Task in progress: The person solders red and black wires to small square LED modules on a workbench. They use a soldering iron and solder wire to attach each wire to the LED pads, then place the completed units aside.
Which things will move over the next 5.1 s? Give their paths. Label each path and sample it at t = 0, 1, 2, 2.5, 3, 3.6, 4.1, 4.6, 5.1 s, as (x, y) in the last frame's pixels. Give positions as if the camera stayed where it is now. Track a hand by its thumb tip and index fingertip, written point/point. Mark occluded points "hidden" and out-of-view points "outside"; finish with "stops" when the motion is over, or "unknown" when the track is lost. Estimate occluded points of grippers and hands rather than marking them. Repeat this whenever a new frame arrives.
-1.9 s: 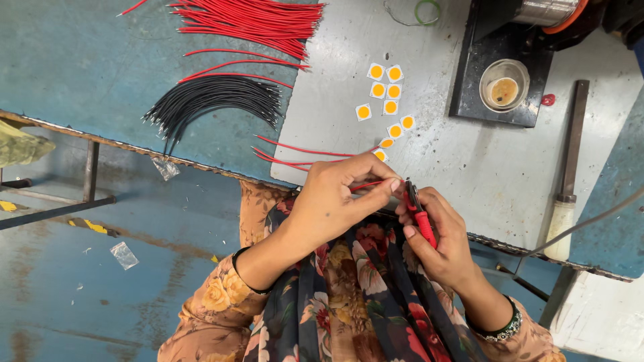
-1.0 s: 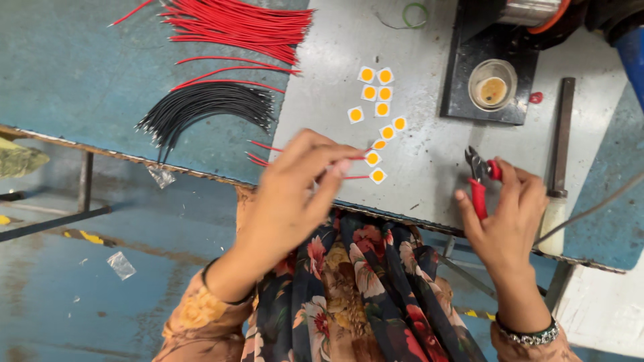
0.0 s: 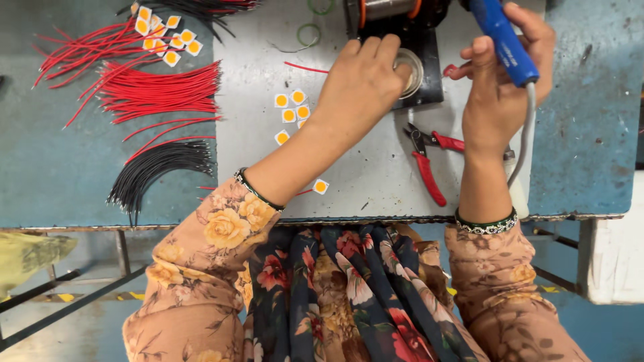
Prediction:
blue soldering iron: (492, 20) (493, 29) (464, 11) (440, 27) (441, 40) (247, 188) (214, 194) (213, 196) (147, 220)
red wire: (342, 73) (349, 76) (224, 175) (230, 181) (231, 181) (237, 177) stops
left hand: (387, 80)/(390, 74) (392, 83)/(392, 78) (265, 168)/(263, 159) (266, 166)/(265, 158) (267, 163)/(264, 155) stops
right hand: (483, 39)/(511, 14) (477, 38)/(506, 11) (608, 97)/(575, 116) (597, 95)/(559, 115) (596, 94)/(566, 111) (403, 162)/(410, 146) (372, 163)/(383, 149) (364, 161)/(372, 150) (337, 188)/(354, 166)

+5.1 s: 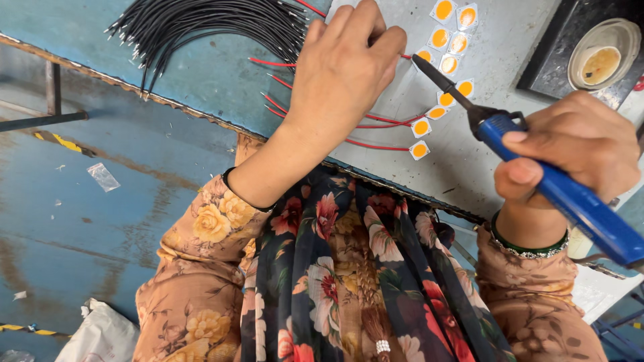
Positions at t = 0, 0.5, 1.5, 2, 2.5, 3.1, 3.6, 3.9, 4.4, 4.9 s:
blue soldering iron: (505, 136) (508, 141) (498, 148) (497, 144) (486, 139) outside outside outside outside outside
red wire: (330, 61) (328, 63) (324, 65) (327, 63) (328, 62) (338, 53) (349, 15) (349, 13) (343, 20) (341, 31)
left hand: (387, 58)/(390, 49) (387, 60)/(387, 53) (388, 53)/(385, 50) (392, 56)/(389, 48) (390, 56)/(389, 48) (402, 54)/(404, 37) (404, 40)/(400, 29) stops
right hand: (510, 156)/(523, 133) (513, 165)/(528, 139) (501, 172)/(516, 150) (508, 159)/(511, 138) (483, 151)/(502, 136) outside outside outside outside outside

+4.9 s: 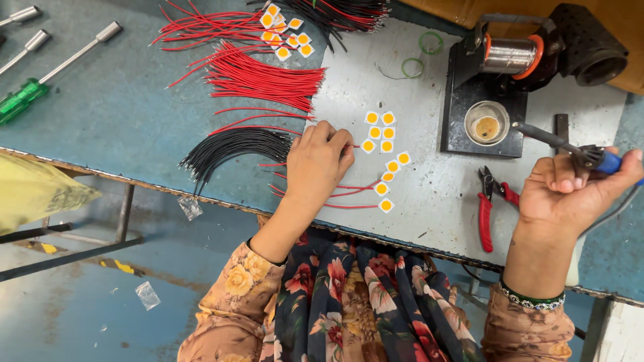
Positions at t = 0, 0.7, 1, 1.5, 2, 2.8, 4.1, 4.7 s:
blue soldering iron: (596, 159) (599, 163) (594, 161) (590, 162) (594, 166) (576, 161) (583, 179) (533, 233)
red wire: (310, 151) (320, 177) (315, 189) (245, 41) hidden hidden hidden hidden
square LED module: (368, 146) (376, 172) (373, 187) (330, 21) hidden hidden hidden hidden
bunch of LED modules with red wires: (354, 196) (355, 191) (350, 195) (292, 45) (279, 47) (256, 50) hidden hidden
red wire: (264, 110) (264, 110) (264, 110) (264, 110) (264, 110) (264, 110) (277, 109) (320, 153)
left hand: (350, 149)/(346, 145) (335, 205)/(338, 176) (326, 198)/(327, 194) (252, 55)/(248, 46) unknown
right hand: (638, 162)/(598, 177) (629, 160)/(590, 186) (622, 164)/(590, 192) (614, 171)/(592, 199) (621, 174)/(591, 199) (609, 183)/(597, 211) (616, 204)/(605, 225) (599, 245)/(566, 246)

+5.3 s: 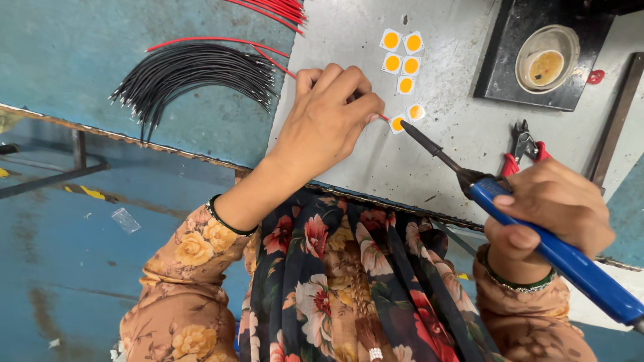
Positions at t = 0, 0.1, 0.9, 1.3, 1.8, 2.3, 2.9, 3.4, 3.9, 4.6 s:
blue soldering iron: (495, 198) (486, 194) (473, 189) (465, 189) (458, 192) (466, 193) (456, 189) (448, 186) (445, 182) (459, 177)
left hand: (371, 116)/(375, 115) (369, 115)/(374, 115) (365, 117)/(372, 117) (362, 116)/(371, 116) (361, 115)/(373, 115) stops
right hand: (523, 223)/(529, 196) (517, 214)/(522, 192) (498, 204)/(509, 184) (484, 199)/(496, 184) (480, 204)/(492, 191) (488, 206)/(500, 189) (474, 202)/(490, 184) (461, 199)/(481, 182) (456, 194)/(475, 177) (480, 189)/(501, 173)

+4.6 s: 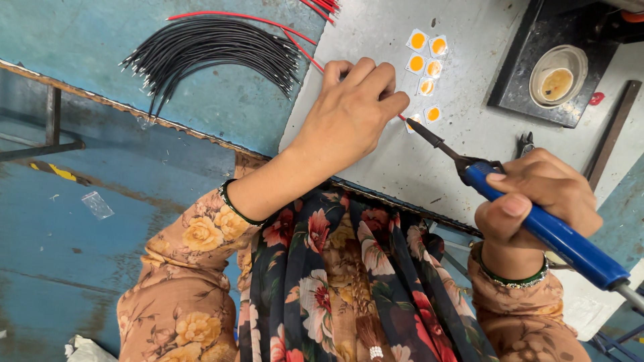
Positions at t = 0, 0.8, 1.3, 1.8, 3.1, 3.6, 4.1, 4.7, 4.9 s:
blue soldering iron: (487, 181) (503, 197) (498, 190) (479, 186) (609, 196) (616, 188) (608, 186) (621, 201) (631, 210)
red wire: (243, 15) (243, 15) (243, 15) (243, 15) (243, 15) (243, 15) (243, 15) (266, 9) outside
right hand: (513, 194)/(526, 181) (531, 216)/(537, 202) (528, 208)/(543, 193) (502, 198)/(517, 187) outside/(619, 215) outside/(618, 209) outside/(619, 204) outside/(636, 218) outside

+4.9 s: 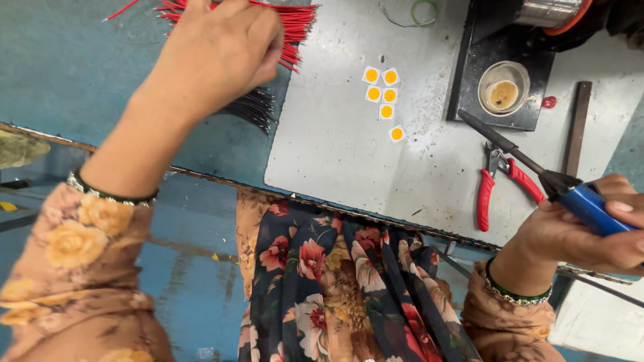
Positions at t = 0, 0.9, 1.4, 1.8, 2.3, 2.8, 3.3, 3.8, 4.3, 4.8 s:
blue soldering iron: (580, 200) (577, 197) (530, 191) (521, 186) (511, 190) (510, 190) (514, 190) (511, 192) (440, 198) (419, 196)
red wire: (236, 65) (321, 124) (309, 126) (297, 127) (301, 128) (286, 151) (296, 163) (294, 158) (292, 162) (292, 163)
square LED module: (396, 134) (396, 134) (368, 145) (364, 144) (366, 145) (356, 156) (356, 151) (362, 149) stops
left hand: (273, 53)/(264, 48) (368, 149)/(358, 128) (354, 140)/(361, 133) (339, 144)/(342, 142) (342, 142)/(349, 139) (328, 164)/(333, 160) (334, 166)/(344, 158) (338, 158)/(335, 153) stops
right hand: outside/(602, 214) outside/(598, 207) (595, 220)/(561, 192) (587, 217)/(550, 191) (571, 215)/(541, 190) (571, 217)/(543, 190) (576, 214)/(540, 192) (572, 214)/(544, 199) (467, 223)/(471, 192) (433, 217)/(442, 191)

